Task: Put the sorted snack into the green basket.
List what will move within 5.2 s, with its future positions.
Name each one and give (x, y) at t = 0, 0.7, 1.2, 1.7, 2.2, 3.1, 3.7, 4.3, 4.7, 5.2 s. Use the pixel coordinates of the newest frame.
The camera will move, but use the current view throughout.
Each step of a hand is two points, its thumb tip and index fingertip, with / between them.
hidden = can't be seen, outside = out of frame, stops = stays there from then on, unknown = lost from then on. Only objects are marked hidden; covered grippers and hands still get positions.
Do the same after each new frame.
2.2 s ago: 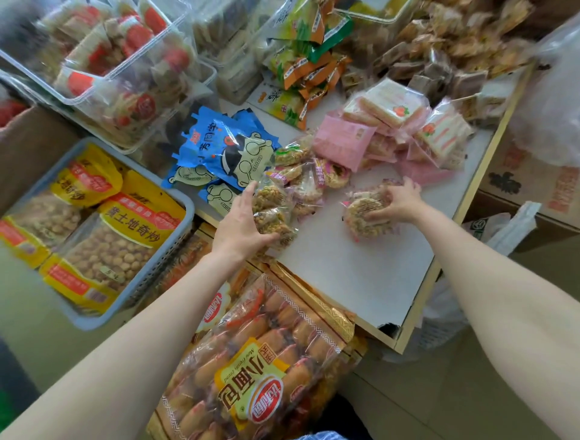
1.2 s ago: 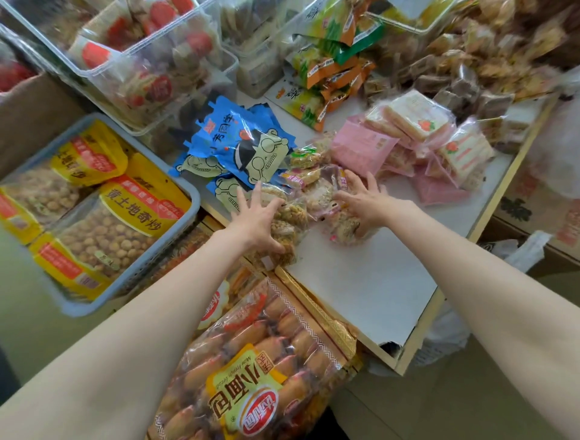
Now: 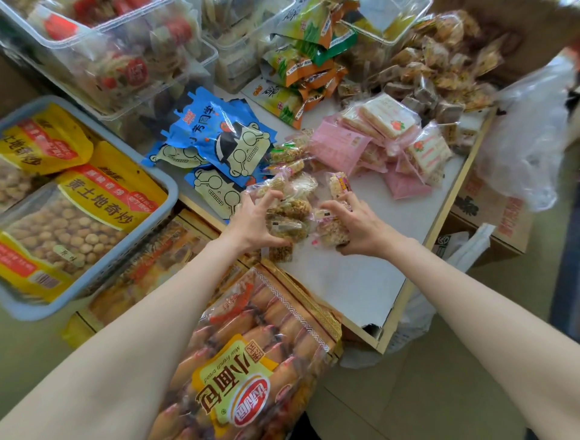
bunch of clear-wrapped round grain cakes: (288, 209) (11, 351) (24, 276) (260, 225) (235, 193) outside outside outside outside outside
bunch of round grain cakes with pink labels: (333, 218) outside outside (310, 230) (305, 199) hidden outside outside outside outside
left hand: (290, 243)/(282, 199) (135, 277)/(133, 257) (146, 225)/(145, 207) (278, 214)/(283, 199) (257, 178)/(259, 172) outside outside outside outside outside
right hand: (341, 249)/(321, 206) (212, 311)/(182, 246) (217, 269)/(189, 206) (336, 259)/(329, 205) (331, 238)/(328, 181) outside outside outside outside outside

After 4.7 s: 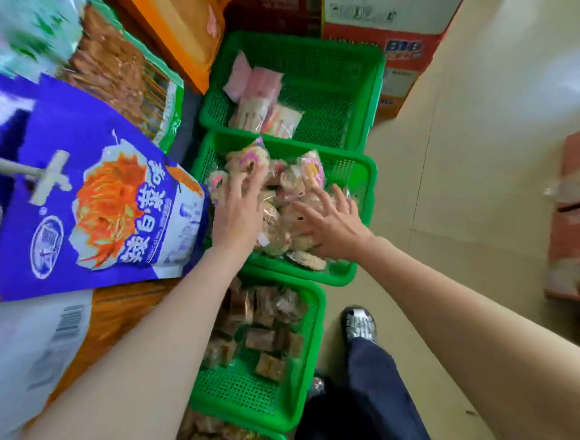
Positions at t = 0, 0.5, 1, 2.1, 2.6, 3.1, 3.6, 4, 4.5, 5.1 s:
bunch of clear-wrapped round grain cakes: (263, 204) (268, 197) (285, 257) hidden hidden hidden hidden hidden hidden hidden
bunch of round grain cakes with pink labels: (308, 204) (306, 208) (353, 257) hidden hidden hidden hidden hidden hidden hidden
left hand: (257, 204)/(260, 165) (284, 223)/(274, 192) (455, 333)/(444, 305) unknown
right hand: (315, 245)/(296, 200) (306, 231)/(303, 197) outside unknown

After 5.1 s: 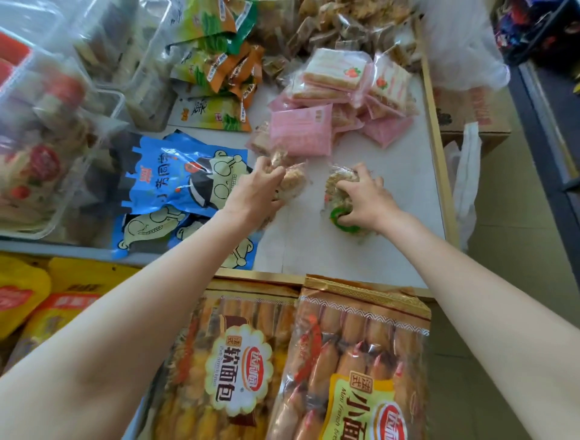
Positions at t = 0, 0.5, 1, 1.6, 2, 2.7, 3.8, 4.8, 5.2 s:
wrapped round grain cakes with green label: (344, 204) (362, 219) (363, 215) (381, 217) (379, 217) (382, 224) outside outside outside
small bunch of wrapped round grain cakes: (285, 181) (283, 188) (299, 206) (314, 203) (319, 199) (327, 210) outside outside outside
left hand: (282, 203)/(280, 177) (279, 212)/(277, 190) (285, 223)/(309, 184) (319, 198)/(300, 165) (325, 199)/(308, 173) (336, 213)/(313, 184) outside outside outside
right hand: (340, 216)/(340, 193) (353, 233)/(355, 211) (357, 226)/(360, 208) (370, 230)/(377, 211) (370, 229)/(376, 211) (375, 237)/(374, 217) outside outside outside

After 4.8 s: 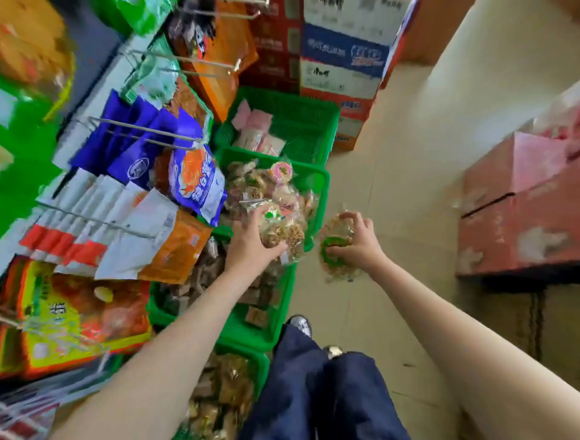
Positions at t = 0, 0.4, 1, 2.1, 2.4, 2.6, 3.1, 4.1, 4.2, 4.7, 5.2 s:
wrapped round grain cakes with green label: (338, 248) (302, 180) (298, 196) (295, 201) (295, 201) (295, 201) hidden hidden hidden hidden hidden
small bunch of wrapped round grain cakes: (282, 232) (262, 190) (260, 196) (240, 201) (240, 201) (240, 201) hidden hidden hidden hidden hidden
left hand: (286, 240)/(268, 206) (264, 205)/(262, 176) (259, 200)/(251, 177) (272, 207)/(273, 191) (336, 195)/(343, 184) (508, 289)/(518, 273) unknown
right hand: (326, 249)/(337, 218) (295, 195)/(303, 169) (299, 206)/(286, 196) (319, 193)/(298, 181) (422, 193)/(416, 171) outside unknown

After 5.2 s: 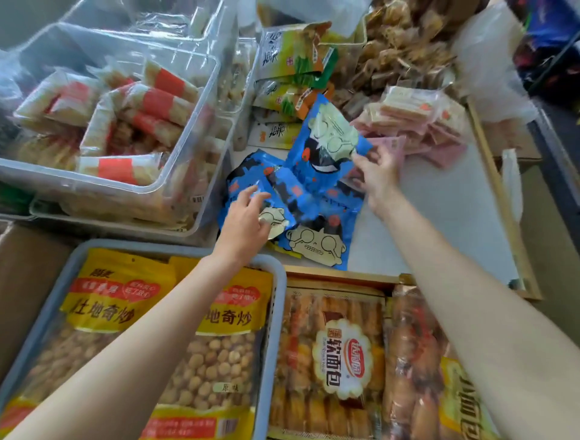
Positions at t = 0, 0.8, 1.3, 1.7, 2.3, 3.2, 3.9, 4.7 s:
bunch of blue cartoon snack packets: (328, 145) (326, 218) (329, 219) (327, 242) (343, 266) (385, 192) (364, 196) (364, 191)
blue cartoon snack packet: (263, 201) (253, 221) (255, 205) (260, 214) (285, 215) (294, 230) (342, 185) hidden
blue cartoon snack packets: (258, 168) (258, 168) (258, 168) (258, 168) (258, 168) (258, 168) (258, 168) (289, 177)
left hand: (262, 216)/(266, 192) (312, 178)/(308, 178) (275, 237)/(272, 205) (271, 239)/(274, 212) (291, 246)/(304, 222) (266, 195)/(261, 191) (356, 142)/(365, 142) (271, 201)/(252, 184)
right hand: (353, 153)/(358, 148) (321, 206)/(314, 184) (347, 207)/(348, 203) (317, 204)/(329, 164) (357, 223)/(367, 220) (379, 142)/(355, 150) (381, 151)/(385, 148) (387, 138)/(377, 135)

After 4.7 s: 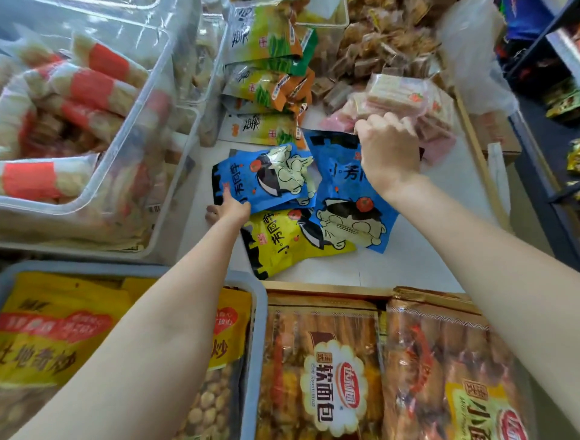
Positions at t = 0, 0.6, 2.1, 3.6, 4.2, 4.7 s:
bunch of blue cartoon snack packets: (355, 195) (353, 205) (449, 207) outside outside outside
blue cartoon snack packets: (267, 179) (277, 173) (361, 219) outside outside outside
left hand: (247, 205)/(224, 186) (271, 189)/(228, 176) (309, 116)/(305, 104) unknown
right hand: (382, 133)/(370, 129) (364, 157)/(349, 158) (451, 117)/(438, 118) outside outside outside

